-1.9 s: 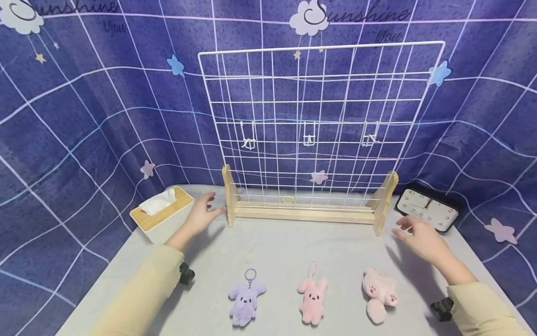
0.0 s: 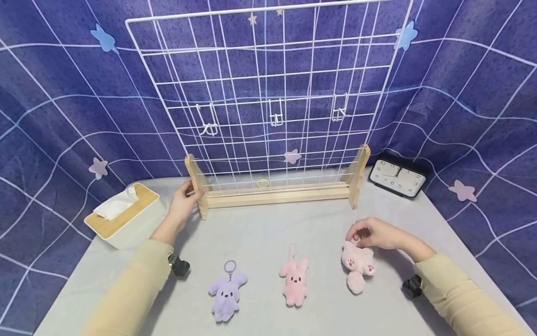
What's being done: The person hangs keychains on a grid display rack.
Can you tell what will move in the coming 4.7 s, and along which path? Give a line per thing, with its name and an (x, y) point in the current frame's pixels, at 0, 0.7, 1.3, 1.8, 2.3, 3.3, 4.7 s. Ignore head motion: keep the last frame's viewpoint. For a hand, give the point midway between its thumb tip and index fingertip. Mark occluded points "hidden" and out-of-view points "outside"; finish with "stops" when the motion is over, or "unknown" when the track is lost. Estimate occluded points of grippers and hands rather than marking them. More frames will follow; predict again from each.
pale pink cat plush keychain: (357, 262) (357, 263) (357, 262) (356, 261) (356, 255) (353, 213) (345, 149)
right hand: (347, 245) (352, 245) (353, 240) (351, 235) (351, 226) (354, 191) (346, 121)

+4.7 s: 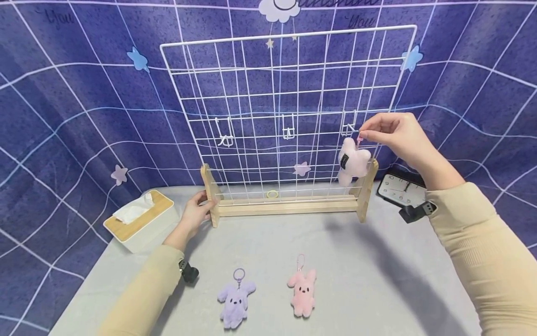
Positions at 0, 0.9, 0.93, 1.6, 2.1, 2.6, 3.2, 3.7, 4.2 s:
right hand: (354, 134) (350, 127) (350, 127) (347, 127) (350, 128) (359, 139) (348, 176) (327, 212) (306, 243)

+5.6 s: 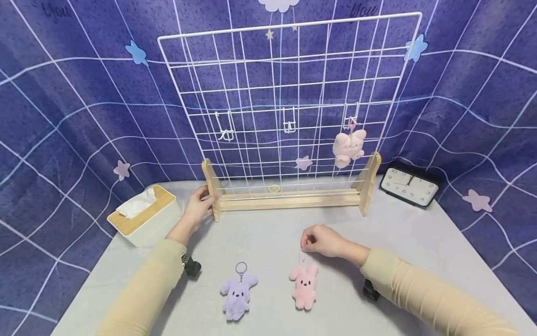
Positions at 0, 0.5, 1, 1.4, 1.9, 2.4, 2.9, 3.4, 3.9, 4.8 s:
pink bunny plush keychain: (304, 286) (304, 286) (304, 285) (305, 286) (307, 278) (304, 259) (299, 230) (294, 220) (291, 204) (290, 173)
right hand: (298, 249) (299, 247) (298, 245) (297, 243) (297, 236) (296, 222) (294, 208) (290, 193) (287, 171) (288, 135)

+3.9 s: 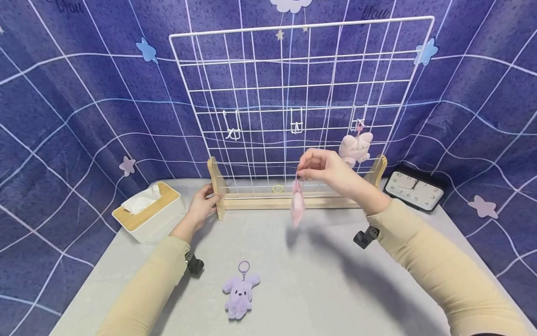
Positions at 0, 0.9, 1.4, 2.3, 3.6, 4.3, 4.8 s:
pink bunny plush keychain: (297, 204) (298, 174) (301, 161) (296, 160) stops
right hand: (294, 172) (296, 136) (297, 124) (293, 122) (294, 122) (300, 124) (293, 146)

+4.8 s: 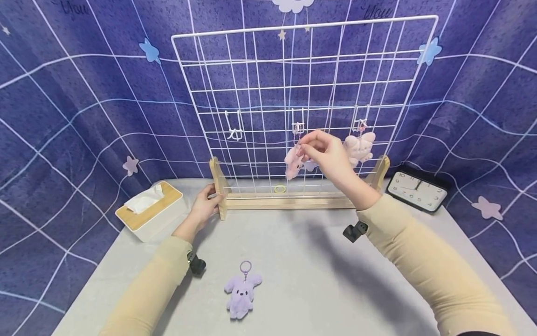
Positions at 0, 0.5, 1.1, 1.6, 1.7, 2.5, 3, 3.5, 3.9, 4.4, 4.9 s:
right hand: (295, 146) (274, 178) (255, 212) (246, 233) (245, 235) (242, 259) (239, 262) stops

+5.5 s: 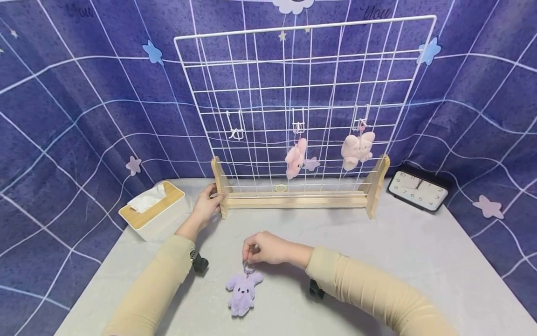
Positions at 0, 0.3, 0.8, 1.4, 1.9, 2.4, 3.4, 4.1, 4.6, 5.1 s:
purple puppy plush keychain: (243, 293) (243, 293) (246, 277) (246, 238) (236, 219) (238, 199) (231, 168) (237, 164) (239, 160) (240, 159)
right hand: (242, 262) (241, 259) (239, 245) (233, 221) (223, 198) (225, 173) (222, 136) (232, 134) (234, 132) (236, 132)

